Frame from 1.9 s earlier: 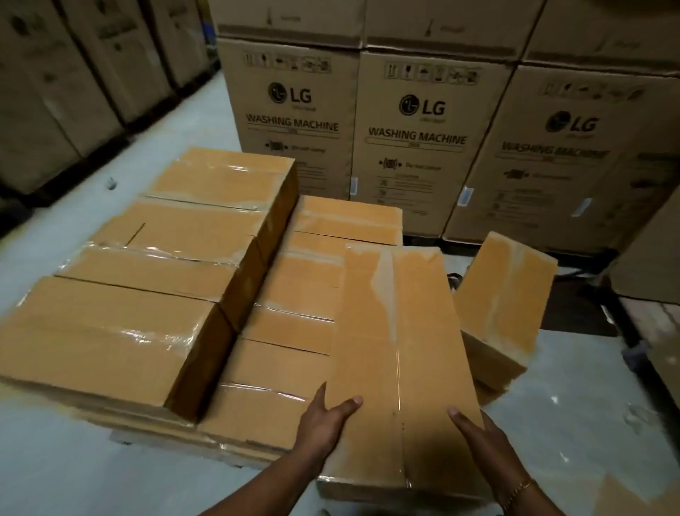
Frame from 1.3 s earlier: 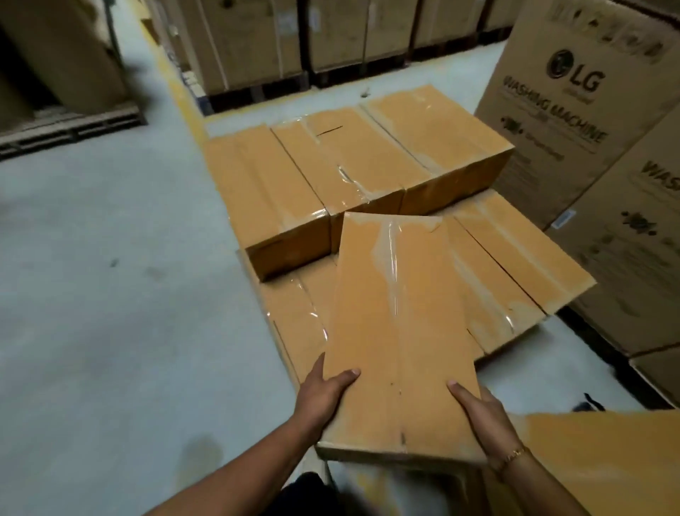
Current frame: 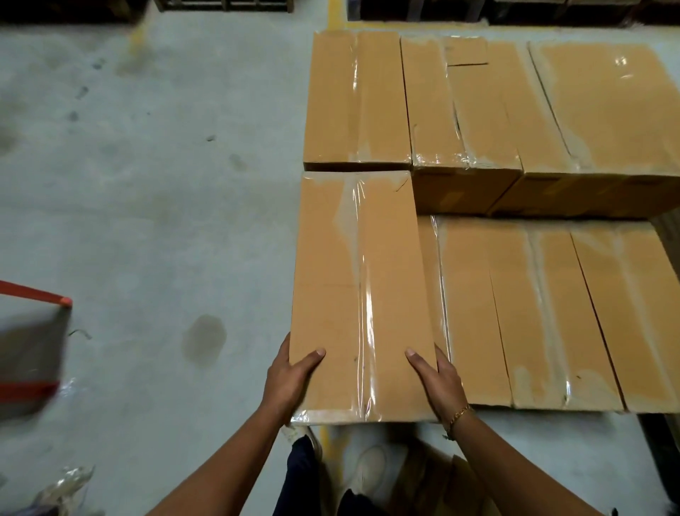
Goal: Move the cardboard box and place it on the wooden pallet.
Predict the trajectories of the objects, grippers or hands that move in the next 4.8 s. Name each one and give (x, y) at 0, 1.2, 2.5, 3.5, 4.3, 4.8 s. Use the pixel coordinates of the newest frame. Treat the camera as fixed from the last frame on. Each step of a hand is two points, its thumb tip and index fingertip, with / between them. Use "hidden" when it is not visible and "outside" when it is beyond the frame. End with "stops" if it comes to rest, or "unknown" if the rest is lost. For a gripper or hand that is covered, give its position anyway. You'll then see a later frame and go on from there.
left hand: (321, 349)/(305, 332) (321, 333)/(307, 324) (317, 340)/(285, 329) outside outside outside
right hand: (408, 348)/(419, 340) (399, 343)/(413, 335) (406, 364)/(431, 342) outside outside outside

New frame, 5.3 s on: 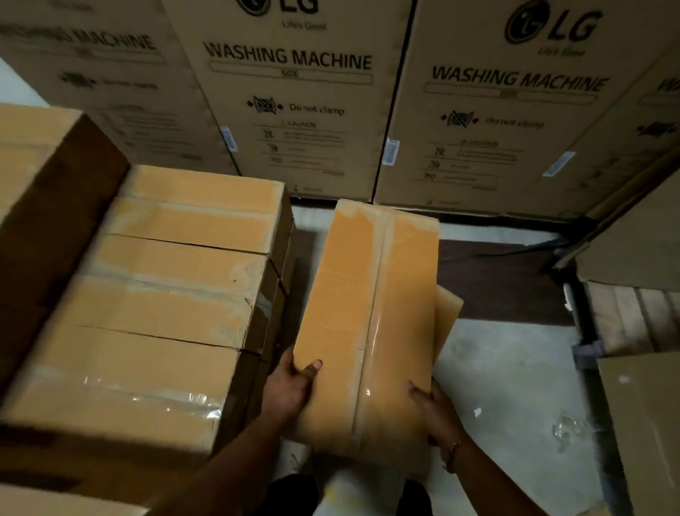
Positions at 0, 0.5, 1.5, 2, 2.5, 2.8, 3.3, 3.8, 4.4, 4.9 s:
taped brown cardboard box: (372, 328) (304, 304) (151, 350) (147, 353) (127, 366) (105, 378) (99, 378) (88, 385) (80, 412) (80, 412)
taped brown cardboard box: (446, 314) (446, 314) (446, 314) (446, 314) (446, 314) (446, 314) (446, 314) (446, 314) (359, 320) (376, 326)
left hand: (321, 359)/(305, 347) (275, 394)/(244, 390) (138, 430)/(124, 444) (161, 437)/(181, 461) (160, 449)/(196, 466) (134, 464)/(163, 490) (125, 469)/(165, 479) (130, 468)/(155, 487) (320, 369)/(293, 373) (320, 375)/(299, 373)
right hand: (405, 385)/(413, 375) (376, 335)/(372, 324) (180, 324)/(180, 315) (182, 332)/(188, 318) (159, 341)/(171, 324) (131, 351)/(156, 328) (129, 352)/(152, 327) (157, 343)/(166, 317) (354, 315)/(362, 302) (386, 390)/(411, 388)

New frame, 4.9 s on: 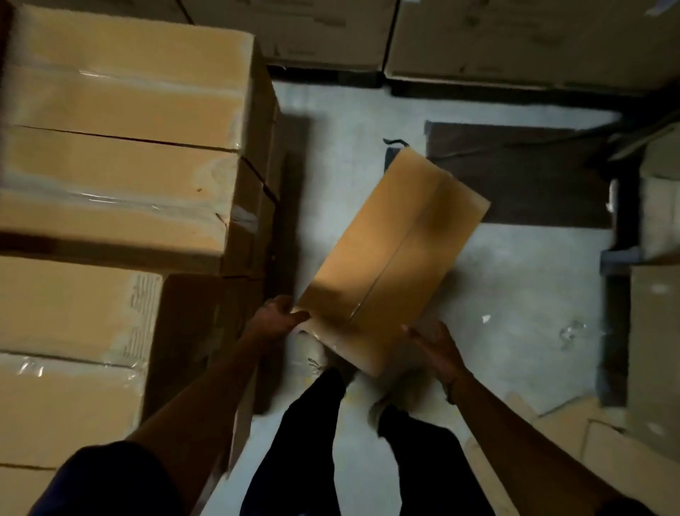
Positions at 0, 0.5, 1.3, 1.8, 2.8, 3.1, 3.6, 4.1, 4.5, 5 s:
taped brown cardboard box: (393, 259) (393, 255) (370, 193) (241, 115) (166, 169) (162, 161) (139, 174) (139, 177) (137, 175) (132, 177)
left hand: (318, 312)/(294, 305) (340, 296)/(325, 282) (311, 266)/(287, 252) (229, 142)/(207, 190) (131, 184)/(127, 220) (158, 208)/(195, 251) (138, 232)/(183, 247) (126, 234)/(180, 255) (113, 229)/(181, 258) (116, 232)/(182, 259)
right hand: (399, 327)/(428, 318) (388, 314)/(400, 316) (406, 241)/(433, 226) (292, 30)/(305, 44) (139, 90)/(171, 84) (114, 75)/(147, 82) (102, 108)/(109, 101) (79, 107)/(96, 100) (72, 98)/(97, 89) (61, 99)/(102, 77)

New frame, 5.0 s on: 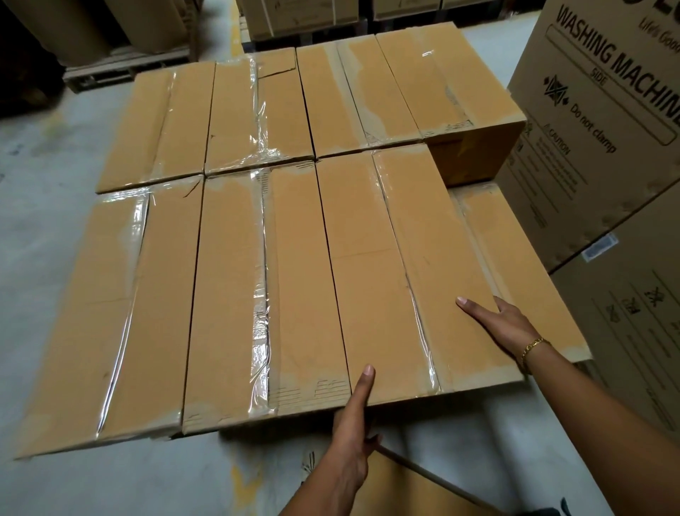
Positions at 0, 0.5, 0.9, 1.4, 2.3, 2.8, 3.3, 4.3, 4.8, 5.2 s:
taped brown cardboard box: (414, 492) (414, 492) (414, 492) outside outside outside outside outside (597, 266) (557, 255)
left hand: (378, 370)/(364, 390) (430, 477)/(399, 458) outside/(425, 496) (422, 512)/(419, 471) outside outside outside outside/(654, 343) (593, 301)/(545, 290) (551, 291)/(503, 284)
right hand: (461, 292)/(487, 289) (554, 361)/(547, 367) outside outside outside unknown

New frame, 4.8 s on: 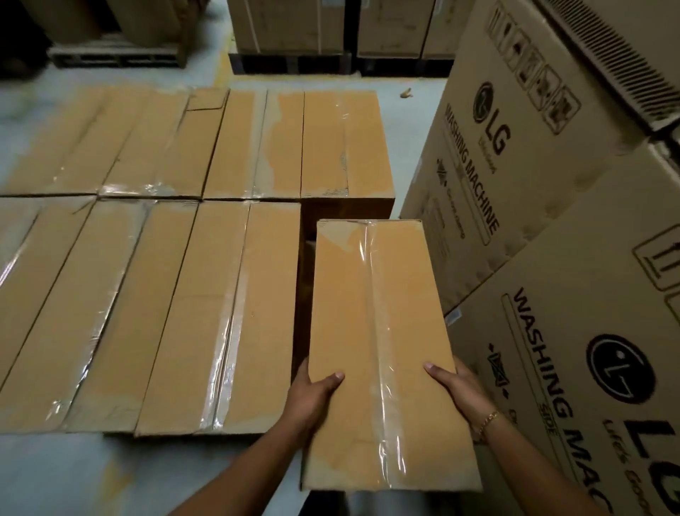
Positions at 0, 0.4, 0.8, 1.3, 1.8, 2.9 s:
taped brown cardboard box: (380, 343) (370, 323) (368, 325) (367, 327) (356, 307) (356, 306)
left hand: (343, 376)/(325, 358) (335, 358)/(313, 343) (332, 377)/(308, 367) (331, 431)/(321, 440) (318, 401)/(307, 414) (303, 401)/(295, 420)
right hand: (426, 365)/(428, 357) (411, 349)/(414, 340) (407, 361)/(418, 351) (421, 415)/(425, 413) (405, 388)/(413, 391) (403, 385)/(418, 382)

